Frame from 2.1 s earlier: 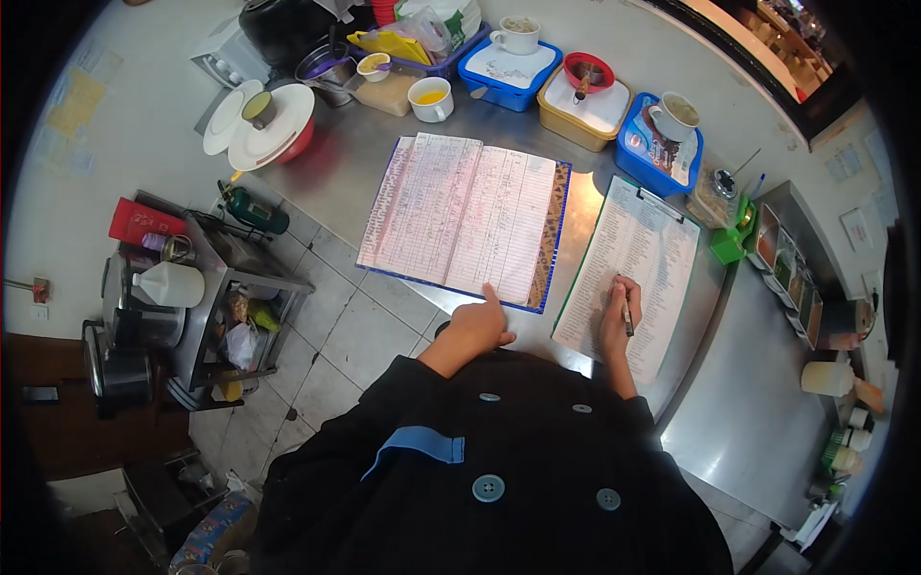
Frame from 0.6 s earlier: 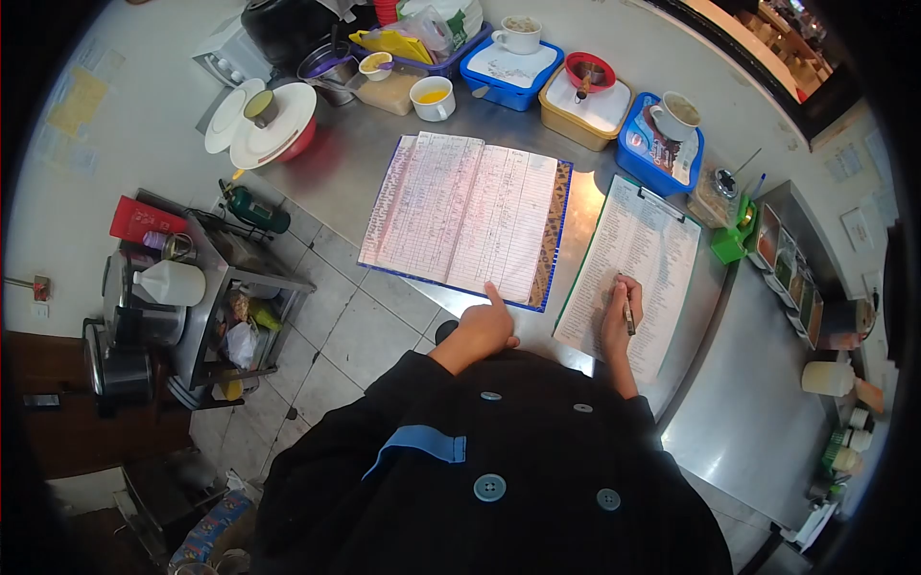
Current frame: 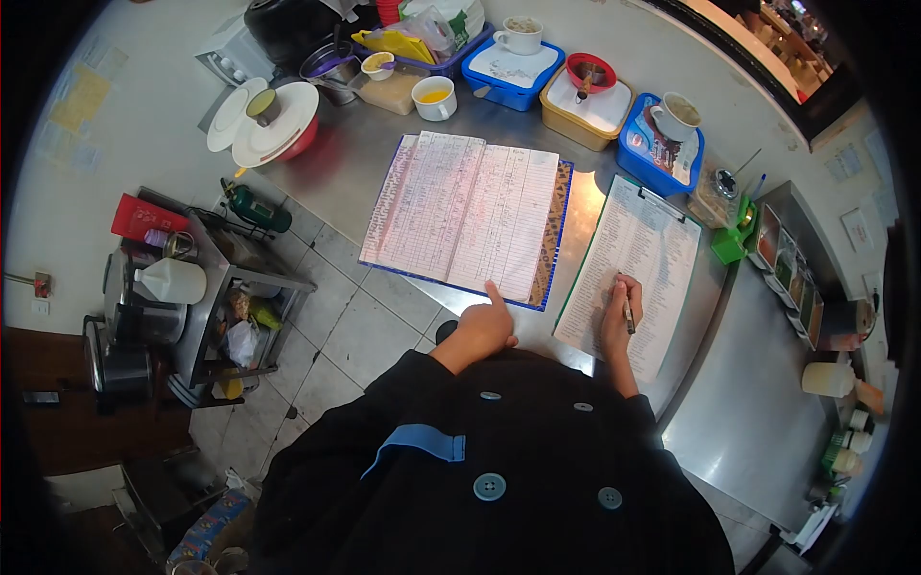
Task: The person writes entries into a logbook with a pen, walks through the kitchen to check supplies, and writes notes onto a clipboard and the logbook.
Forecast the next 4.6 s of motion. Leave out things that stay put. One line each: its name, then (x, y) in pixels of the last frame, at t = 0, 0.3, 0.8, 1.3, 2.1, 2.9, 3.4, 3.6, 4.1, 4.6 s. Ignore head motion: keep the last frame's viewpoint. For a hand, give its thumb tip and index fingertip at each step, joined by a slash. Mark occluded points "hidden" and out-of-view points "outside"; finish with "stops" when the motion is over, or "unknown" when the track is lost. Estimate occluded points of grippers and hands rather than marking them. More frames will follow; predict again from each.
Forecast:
black ballpoint pen: (627, 308) (627, 308) (627, 308) (627, 307) (626, 307) (627, 308) (627, 307) (629, 307) (514, 274) (516, 287)
left hand: (516, 346)/(486, 285) (519, 346)/(491, 287) (521, 318)/(502, 262) (504, 342)/(490, 289) (494, 214)/(506, 195) (496, 289)/(513, 241) (492, 329)/(499, 283) (494, 329)/(502, 284) (477, 322)/(483, 283) (468, 322)/(473, 286)
right hand: (621, 284)/(616, 280) (622, 283)/(617, 279) (623, 283)/(618, 279) (623, 284)/(618, 279) (622, 286)/(618, 281) (624, 285)/(620, 280) (624, 285)/(620, 279) (624, 285)/(625, 279) (493, 252)/(498, 266) (491, 262)/(497, 277)

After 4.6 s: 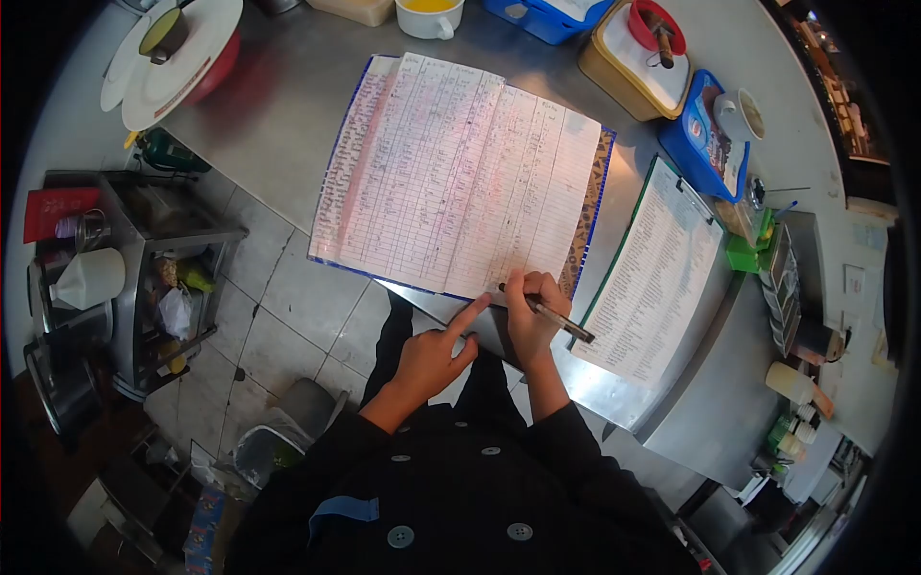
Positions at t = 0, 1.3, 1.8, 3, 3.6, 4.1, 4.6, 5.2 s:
black ballpoint pen: (547, 312) (556, 299) (546, 305) (702, 383) (692, 299) (629, 279) (690, 320) (683, 323)
left hand: (472, 342)/(480, 296) (474, 340)/(480, 294) (473, 341)/(479, 296) (551, 349)/(547, 297) (553, 234)/(563, 189) (567, 257)/(574, 203) stops
right hand: (512, 272)/(520, 293) (524, 258)/(526, 284) (515, 263)/(519, 288) (708, 353)/(693, 363) (703, 277)/(705, 269) (625, 271)/(636, 254) (699, 299)/(695, 288) (690, 290)/(675, 302)

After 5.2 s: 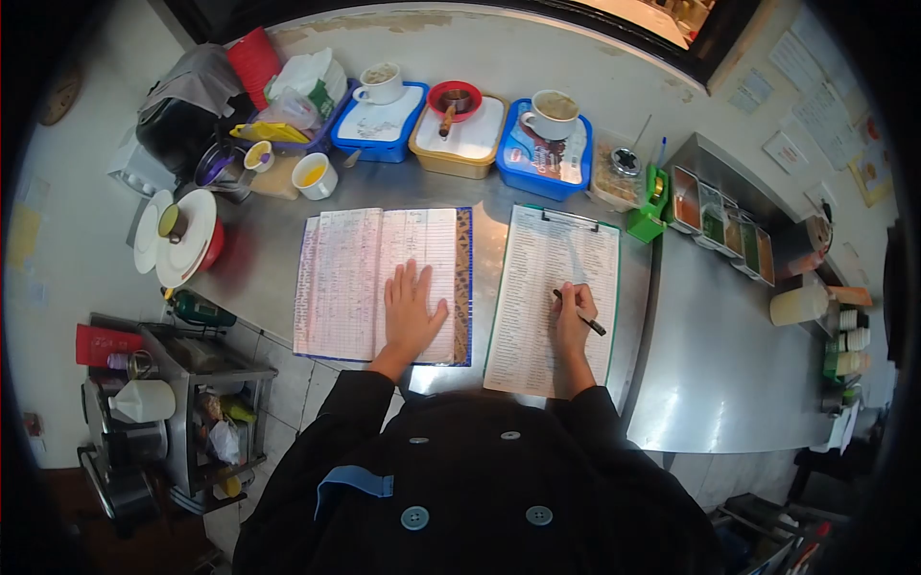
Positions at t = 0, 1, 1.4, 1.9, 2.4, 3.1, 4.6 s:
left hand: (441, 303)/(426, 269) (451, 270)/(434, 236) (447, 335)/(445, 302) (422, 299)/(424, 281) (428, 355)/(425, 319) (440, 315)/(434, 279) (432, 351)/(433, 316)

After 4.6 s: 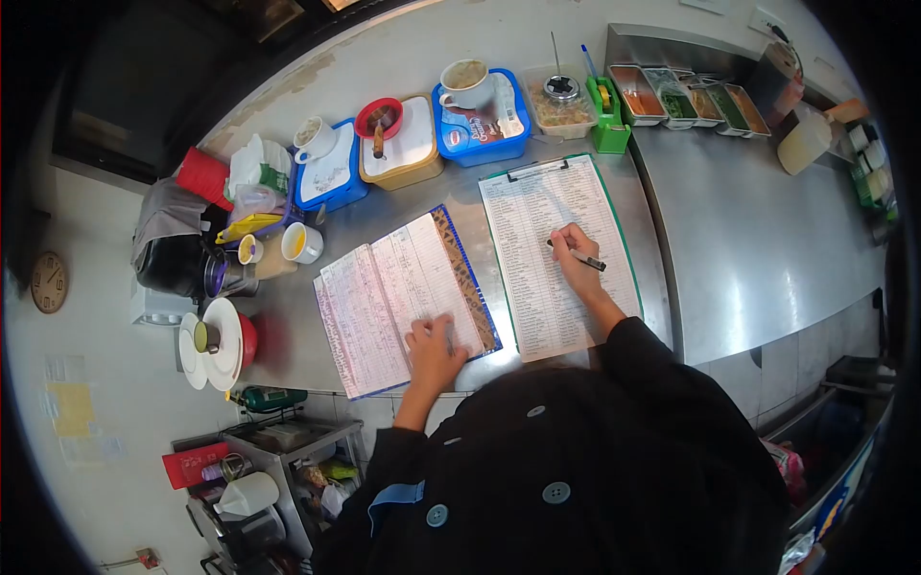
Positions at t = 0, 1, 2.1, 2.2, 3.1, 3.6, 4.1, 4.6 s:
black ballpoint pen: (577, 254) (580, 254) (603, 201) (597, 201) (561, 219) (464, 340) (483, 335) (487, 328)
left hand: (461, 348)/(447, 317) (457, 342)/(450, 314) (422, 260)/(404, 239) (422, 259)/(404, 239) (466, 308)/(448, 279) (458, 310)/(437, 280) (470, 312)/(436, 276) (471, 309)/(435, 277)
right hand: (553, 232)/(555, 244) (554, 233)/(557, 245) (577, 186)/(581, 206) (577, 183)/(581, 204) (545, 201)/(540, 231) (454, 336)/(441, 329) (462, 337)/(464, 325) (463, 330)/(468, 317)

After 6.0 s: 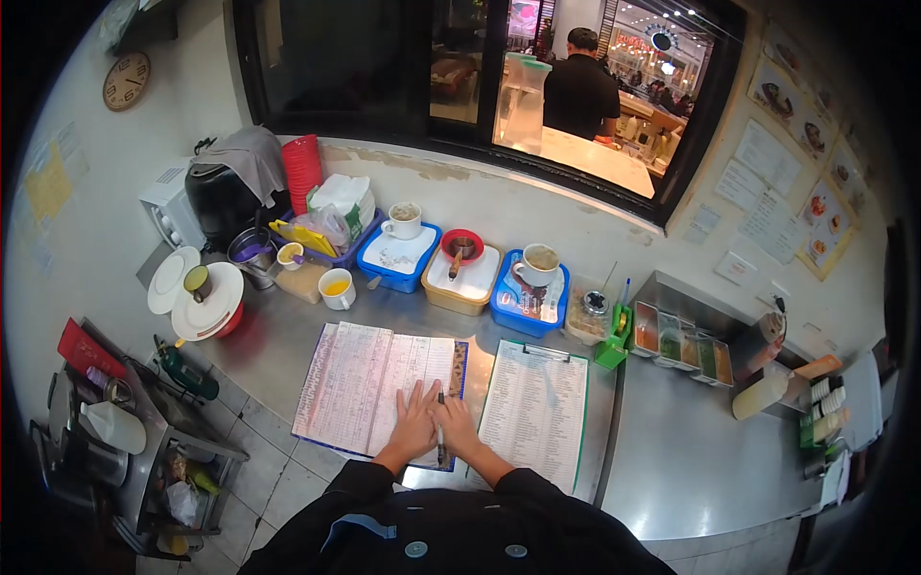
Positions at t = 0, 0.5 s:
left hand: (435, 419)/(440, 400) (447, 437)/(441, 399)

